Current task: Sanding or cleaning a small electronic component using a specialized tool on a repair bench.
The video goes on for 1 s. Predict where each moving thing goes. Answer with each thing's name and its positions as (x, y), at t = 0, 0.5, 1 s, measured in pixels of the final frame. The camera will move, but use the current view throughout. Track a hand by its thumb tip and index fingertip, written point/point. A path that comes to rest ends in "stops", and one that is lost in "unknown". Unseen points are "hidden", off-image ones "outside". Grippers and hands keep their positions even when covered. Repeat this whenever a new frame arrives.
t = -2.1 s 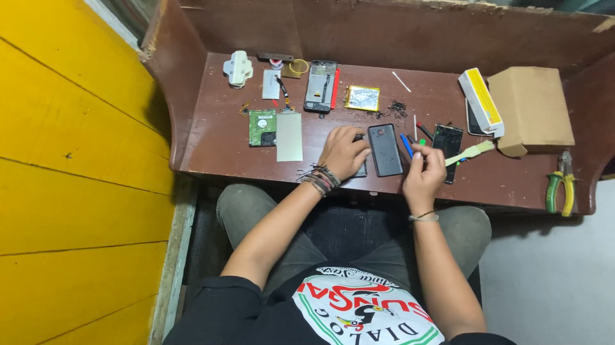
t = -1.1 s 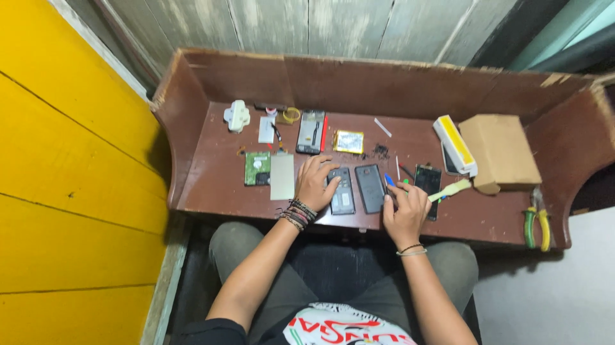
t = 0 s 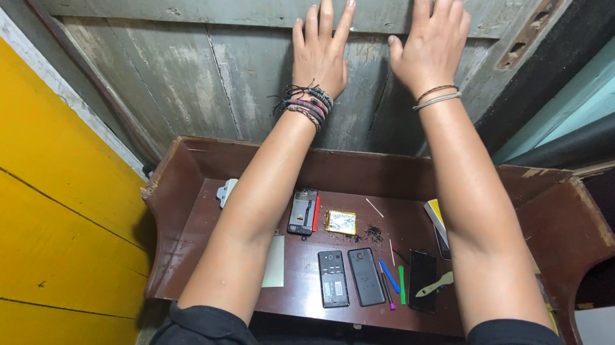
right hand: (394, 36)/outside (393, 38)/outside (392, 43)/(414, 8)

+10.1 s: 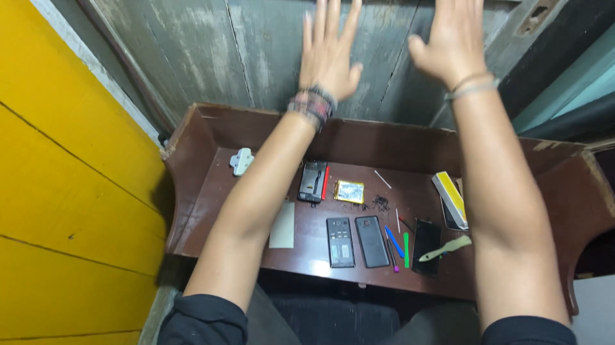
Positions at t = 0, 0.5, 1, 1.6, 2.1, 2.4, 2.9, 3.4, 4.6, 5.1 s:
small screwdriver with magenta cap: (391, 252) (391, 252) (391, 252) (391, 252) (391, 253) (391, 257) (353, 259) (350, 262) (347, 261) (369, 267)
left hand: (362, 64)/(358, 2) (350, 229)/(348, 205) (344, 242)/(343, 221) (341, 243)/(339, 221) (341, 243)/(339, 222) (340, 239)/(337, 219) (346, 235)/(347, 225) (341, 240)/(343, 246) (338, 239)/(338, 243) (323, 230)/(322, 238)

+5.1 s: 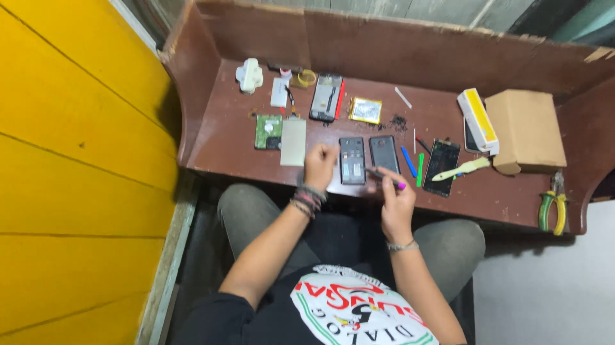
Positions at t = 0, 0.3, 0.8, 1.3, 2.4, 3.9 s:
small screwdriver with magenta cap: (386, 179) (385, 168) (377, 160) (367, 158) (365, 151) (341, 122)
left hand: (338, 149)/(336, 158) (339, 150)/(338, 142) (338, 159)/(337, 142) (342, 164)/(340, 148) stops
right hand: (386, 179)/(380, 171) (381, 167)/(382, 160) (375, 158)/(376, 157) (366, 157)/(367, 155) (364, 149)/(365, 147) (341, 121)/(354, 125)

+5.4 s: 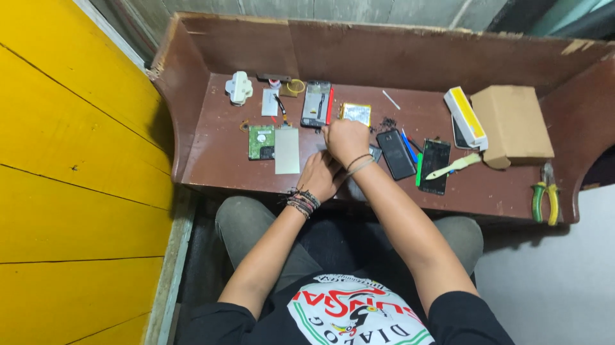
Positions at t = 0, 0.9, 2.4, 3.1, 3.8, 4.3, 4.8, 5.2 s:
black phone body with open back: (365, 157) hidden (346, 166) hidden hidden hidden (332, 150) (346, 154)
left hand: (346, 173)/(344, 163) (341, 174)/(338, 161) (339, 170)/(332, 160) (337, 171)/(333, 157) (335, 172)/(332, 155) (336, 172)/(334, 156) (335, 171)/(334, 156) (326, 160)/(326, 149)
right hand: (323, 128)/(336, 136) (321, 133)/(333, 133) (319, 142)/(323, 139) (324, 139)/(328, 136) (327, 140)/(328, 137) (328, 141)/(330, 137) (337, 140)/(335, 135) (352, 135)/(349, 130)

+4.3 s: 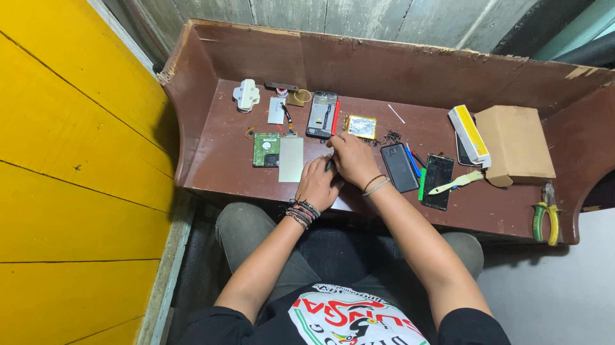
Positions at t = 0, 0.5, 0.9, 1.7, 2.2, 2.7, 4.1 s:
black phone body with open back: hidden (337, 161) (351, 166) (351, 166) (349, 161) (349, 163) (351, 170)
small screwdriver with magenta cap: (329, 146) hidden hidden (385, 162) (437, 196) (436, 203) (412, 196)
left hand: (339, 182)/(338, 167) (339, 182)/(338, 167) (331, 170)/(330, 159) (339, 162)/(332, 169) (391, 169)/(387, 168) (391, 175)/(389, 166) (342, 172)/(338, 149)
right hand: (333, 151)/(335, 148) (343, 151)/(341, 146) (358, 147)/(355, 142) (390, 161)/(388, 155) (442, 208)/(443, 201) (438, 211)/(440, 203) (416, 209)/(417, 201)

